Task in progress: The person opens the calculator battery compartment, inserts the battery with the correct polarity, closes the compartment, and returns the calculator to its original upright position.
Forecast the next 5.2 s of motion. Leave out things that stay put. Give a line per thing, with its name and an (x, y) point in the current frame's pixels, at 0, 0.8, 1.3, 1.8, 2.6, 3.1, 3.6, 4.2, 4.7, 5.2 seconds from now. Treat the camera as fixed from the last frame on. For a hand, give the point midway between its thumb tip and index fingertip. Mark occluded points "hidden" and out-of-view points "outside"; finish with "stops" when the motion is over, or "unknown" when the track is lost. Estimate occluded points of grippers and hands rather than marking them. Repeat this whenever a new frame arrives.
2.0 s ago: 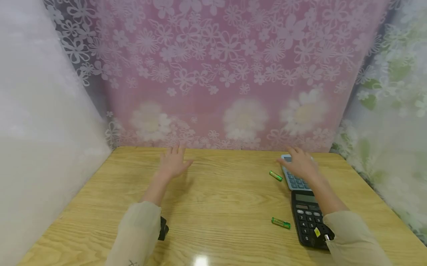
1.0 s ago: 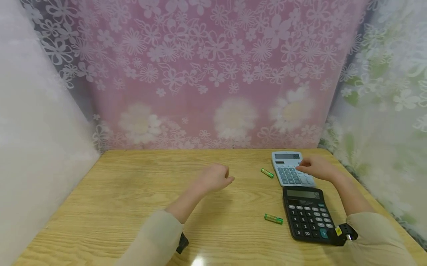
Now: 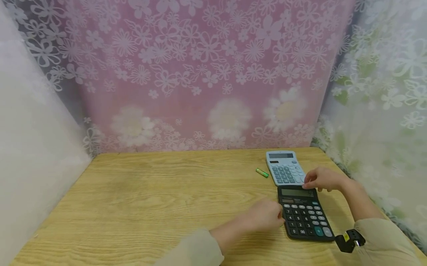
black calculator: (305, 213) (305, 213) (306, 214) (307, 206) (287, 187) (270, 178) (253, 169) (236, 169) (226, 169) (218, 170)
right hand: (307, 187) (308, 191) (309, 193) (312, 186) (304, 171) (290, 165) (276, 158) (262, 161) (252, 166) (242, 164)

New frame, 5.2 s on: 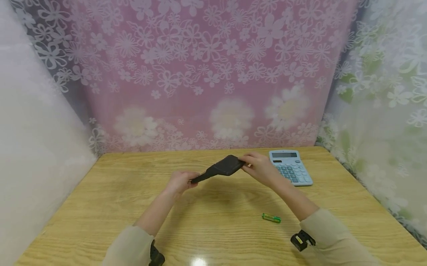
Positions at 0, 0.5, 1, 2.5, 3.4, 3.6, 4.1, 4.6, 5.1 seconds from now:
black calculator: (219, 168) (212, 172) (209, 180) (209, 192) stops
black battery cover: hidden (219, 170) (216, 177) (216, 188) stops
left hand: (205, 174) (197, 173) (194, 179) (197, 196) (201, 194) (203, 195) (206, 202) stops
right hand: (244, 163) (237, 163) (235, 171) (229, 183) (230, 184) (229, 182) (225, 186) (222, 184) (222, 183)

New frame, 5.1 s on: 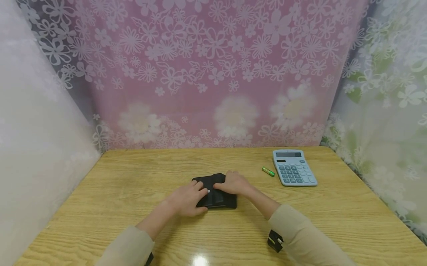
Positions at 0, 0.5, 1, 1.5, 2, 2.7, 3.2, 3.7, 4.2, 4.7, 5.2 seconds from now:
black battery cover: (220, 190) (220, 190) (220, 190) (220, 187) (221, 186) (224, 183) (231, 177) (245, 182) (256, 185) (262, 186) (262, 189)
right hand: (225, 182) (226, 181) (224, 185) (227, 185) (229, 183) (229, 182) (236, 177) (251, 180) (264, 186) (271, 186) (269, 191)

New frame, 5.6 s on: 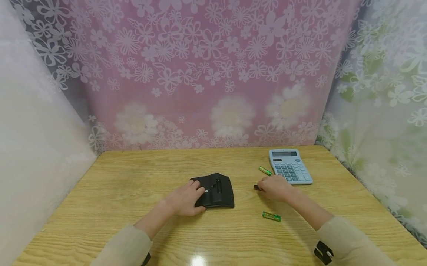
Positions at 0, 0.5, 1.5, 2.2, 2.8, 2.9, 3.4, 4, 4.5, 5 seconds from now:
green battery: (271, 216) (271, 216) (271, 218) (260, 196) (244, 180) (240, 178) (228, 178) (220, 182) stops
right hand: (266, 191) (267, 195) (270, 217) (263, 198) (248, 178) (245, 176) (232, 174) (223, 177) stops

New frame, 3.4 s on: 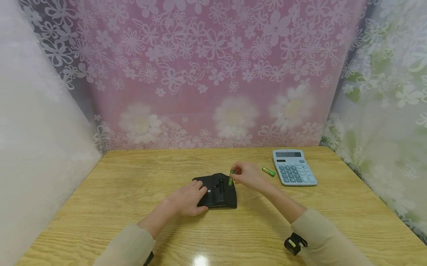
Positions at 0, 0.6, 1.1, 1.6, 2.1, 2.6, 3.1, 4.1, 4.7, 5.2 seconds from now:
green battery: (231, 178) (223, 183) (222, 185) stops
right hand: (235, 174) (226, 177) (225, 180) (225, 178) (225, 178) (225, 179) (226, 180) (226, 180) stops

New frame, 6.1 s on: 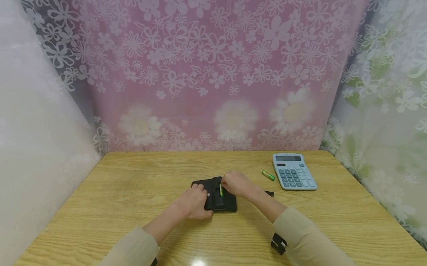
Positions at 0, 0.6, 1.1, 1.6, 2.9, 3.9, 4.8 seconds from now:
right hand: (227, 187) (226, 187) (226, 186) (232, 186) (272, 187) (266, 191) (266, 194)

